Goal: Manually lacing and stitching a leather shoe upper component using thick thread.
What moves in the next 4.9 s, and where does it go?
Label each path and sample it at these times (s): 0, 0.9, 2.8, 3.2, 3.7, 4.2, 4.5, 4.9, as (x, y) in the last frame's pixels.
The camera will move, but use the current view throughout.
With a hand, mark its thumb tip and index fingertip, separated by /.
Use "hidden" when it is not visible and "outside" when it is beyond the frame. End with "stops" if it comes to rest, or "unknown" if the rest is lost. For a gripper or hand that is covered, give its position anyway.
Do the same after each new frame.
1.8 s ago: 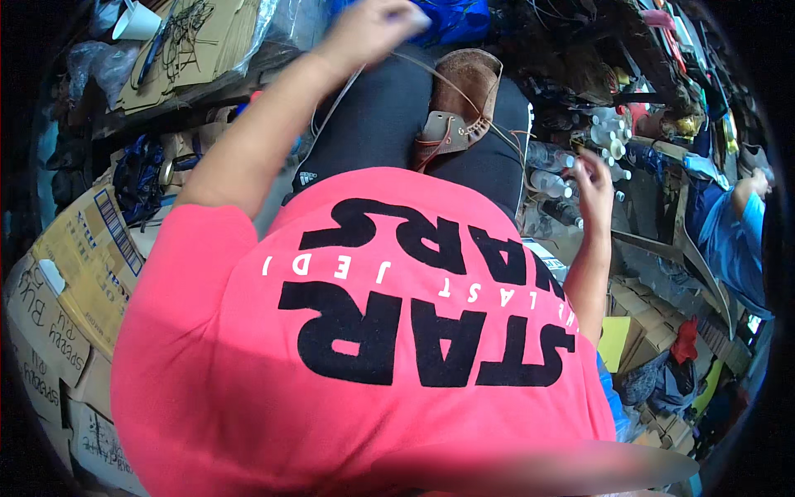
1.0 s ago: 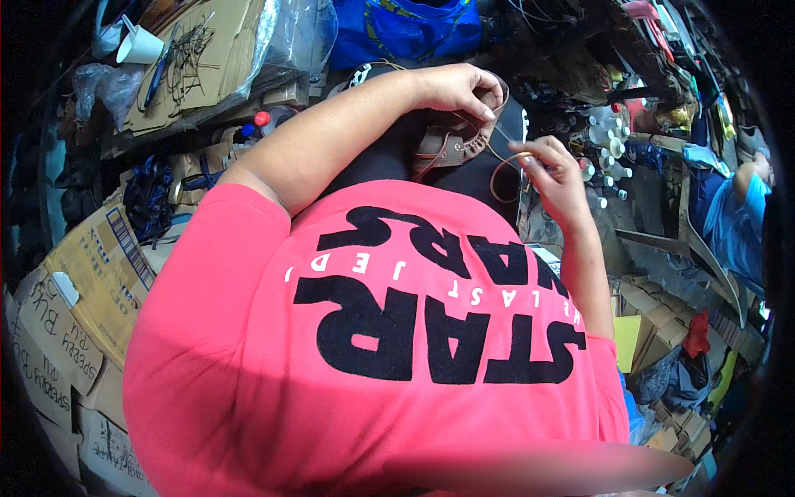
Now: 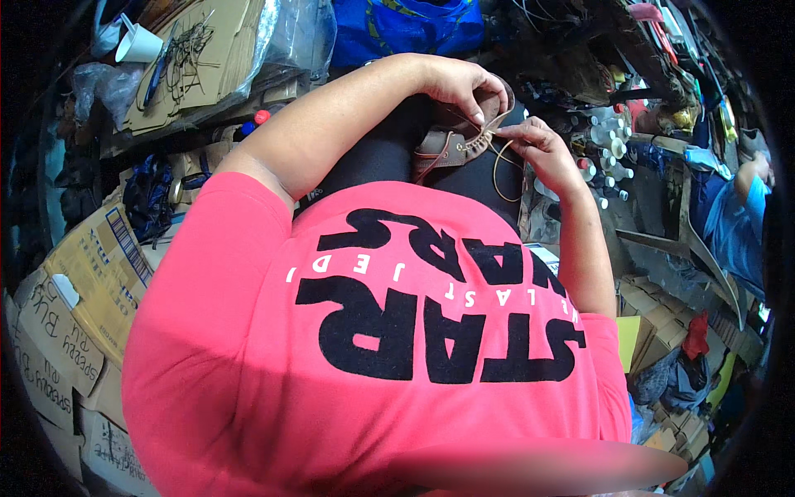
thick tan thread: (493, 143) (486, 130) stops
left hand: (480, 127)/(501, 115) (420, 75)/(451, 66) (449, 118)/(461, 116) (449, 120)/(464, 121) (448, 119)/(463, 120) (455, 124)/(465, 122) (459, 121)/(469, 120) (458, 129)/(468, 122)
right hand: (513, 146)/(500, 133) (567, 187)/(565, 174) (516, 146)/(496, 129) (516, 145)/(495, 130) (513, 142)/(495, 130) (508, 141)/(494, 128) (511, 143)/(492, 124) (499, 144)/(492, 126)

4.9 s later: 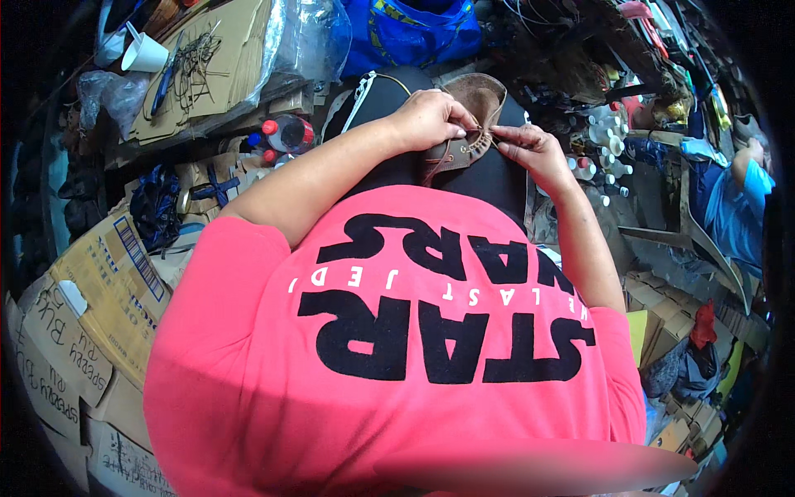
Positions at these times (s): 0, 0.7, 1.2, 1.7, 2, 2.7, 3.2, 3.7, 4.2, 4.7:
left hand: (463, 134)/(472, 127) (457, 124)/(454, 119) (471, 129)/(471, 125) (438, 123)/(440, 120) (418, 70)/(417, 70) (161, 61)/(156, 50) (374, 102)/(367, 104) (485, 122)/(494, 84) (483, 123)/(474, 112) (479, 120)/(480, 118)
right hand: (502, 147)/(494, 130) (505, 133)/(512, 133) (542, 115)/(548, 114) (513, 136)/(513, 135) (570, 100)/(562, 99) (638, 224)/(648, 212) (552, 152)/(553, 168) (529, 134)/(523, 120) (504, 131)/(502, 123) (495, 138)/(492, 128)

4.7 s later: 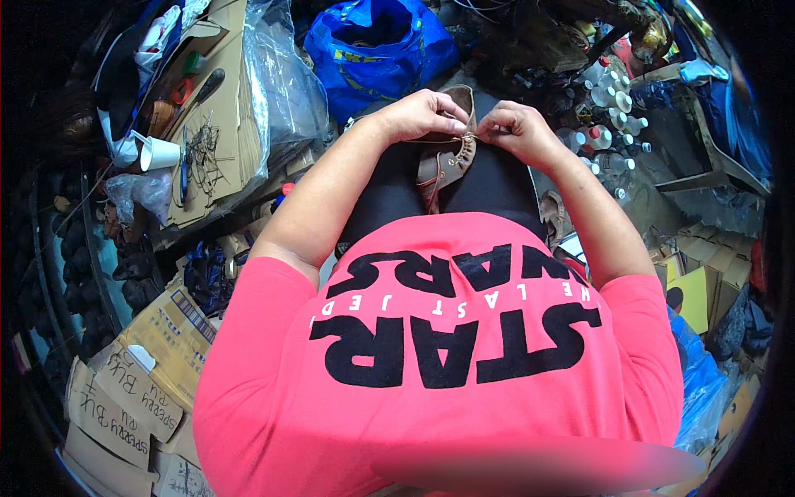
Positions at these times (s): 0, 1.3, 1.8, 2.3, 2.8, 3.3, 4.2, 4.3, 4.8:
brown leather shoe upper: (450, 145) (448, 137) (447, 133) (450, 132) (463, 129) (464, 145) (459, 144) (457, 150) (459, 152)
thick tan thread: (473, 135) (469, 135) (475, 132) (480, 135) (475, 141) (472, 162) (466, 145) (480, 151) (488, 158)
left hand: (464, 131)/(467, 127) (357, 119)/(345, 138) (331, 88)/(330, 116) (455, 180)/(444, 139) (434, 166)/(443, 142) (429, 166)/(430, 165) (462, 184)/(445, 164) (459, 151)/(448, 132) (486, 126)/(476, 102)
right hand: (486, 142)/(479, 133) (521, 117)/(526, 119) (579, 118)/(575, 145) (496, 108)/(486, 65) (485, 120)/(492, 121) (481, 137)/(494, 142) (468, 119)/(485, 108) (474, 130)/(492, 124) (510, 167)/(522, 169)

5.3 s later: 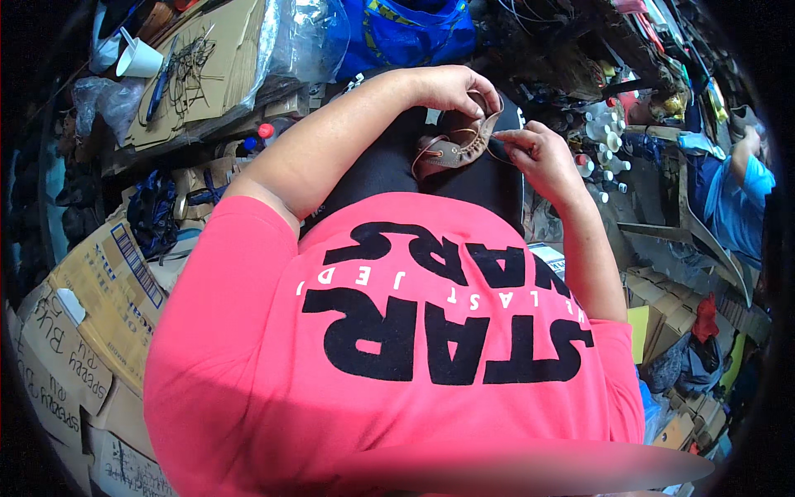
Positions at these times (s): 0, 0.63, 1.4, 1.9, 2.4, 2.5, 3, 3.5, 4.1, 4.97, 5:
thick tan thread: (489, 144) (489, 143) (488, 138) (486, 134) (480, 131) (476, 128) (469, 124) (468, 114) (478, 109) (446, 86) (443, 86)
left hand: (480, 118)/(494, 114) (472, 118)/(493, 116) (471, 125)/(496, 114) (469, 125)/(494, 111) (468, 138)/(458, 136) (464, 134)/(452, 139) (448, 110)/(441, 104) (454, 88)/(449, 77) (482, 66)/(466, 52) outside outside
right hand: (513, 150)/(502, 137) (508, 149)/(499, 138) (500, 144)/(493, 134) (496, 147)/(493, 135) (480, 120)/(490, 105) (478, 122)/(491, 108) (480, 123)/(494, 111) (481, 121)/(492, 108) stops

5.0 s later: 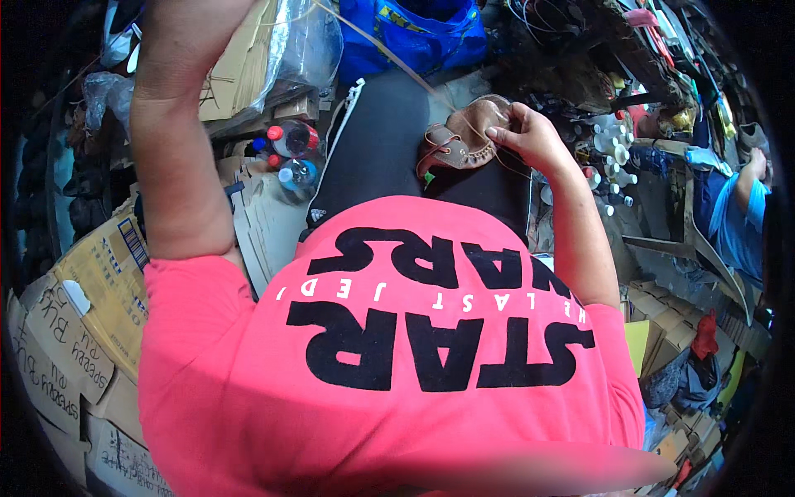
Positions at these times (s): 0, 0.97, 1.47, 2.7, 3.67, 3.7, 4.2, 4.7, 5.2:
thick tan thread: (447, 99) (497, 148) (489, 144) (492, 145) (493, 142) (492, 141) (490, 141) (496, 141) (496, 143)
left hand: outside (483, 133)/(499, 117) (455, 110)/(463, 100) (459, 130)/(471, 127) (469, 141)/(479, 134) (469, 141)/(478, 132) (478, 135)/(479, 127) (468, 126)/(466, 124) (474, 132)/(475, 130)
right hand: (489, 131)/(495, 115) (512, 154)/(504, 146) (503, 158)/(501, 147) (518, 156)/(502, 146) (505, 159)/(499, 141) (504, 158)/(499, 140) (497, 143)/(500, 141) (519, 172)/(524, 170) (518, 169)/(522, 162)

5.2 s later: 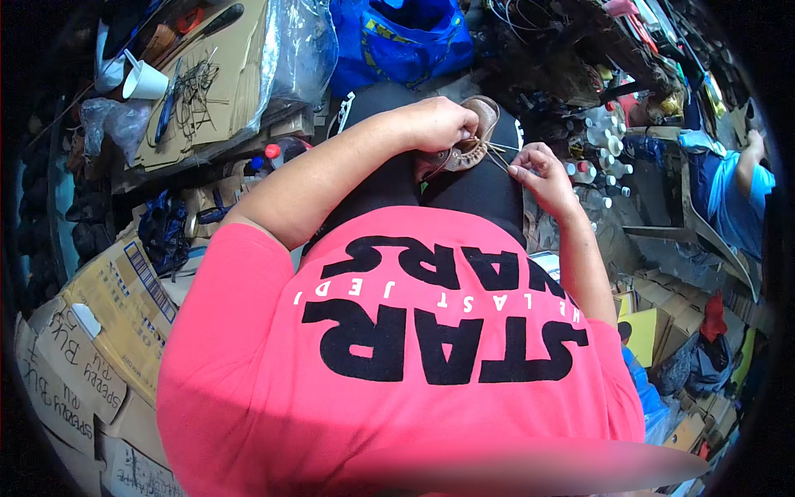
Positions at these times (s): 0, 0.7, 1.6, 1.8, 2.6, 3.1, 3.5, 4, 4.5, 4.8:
left hand: (466, 137)/(467, 136) (462, 139)/(460, 136) (382, 114)/(373, 111) (146, 97)/(143, 92) (333, 107)/(330, 106) (474, 142)/(484, 115) (481, 150)/(477, 137) (481, 148)/(483, 145) (476, 145)/(486, 143) (470, 147)/(483, 144)
right hand: (512, 170)/(516, 163) (501, 148)/(501, 145) (520, 157)/(517, 154) (613, 216)/(616, 210) (555, 169)/(553, 182) (510, 143)/(508, 136) (506, 149)/(505, 143) (500, 156)/(498, 148) (497, 162)/(494, 151) (500, 166)/(490, 158)

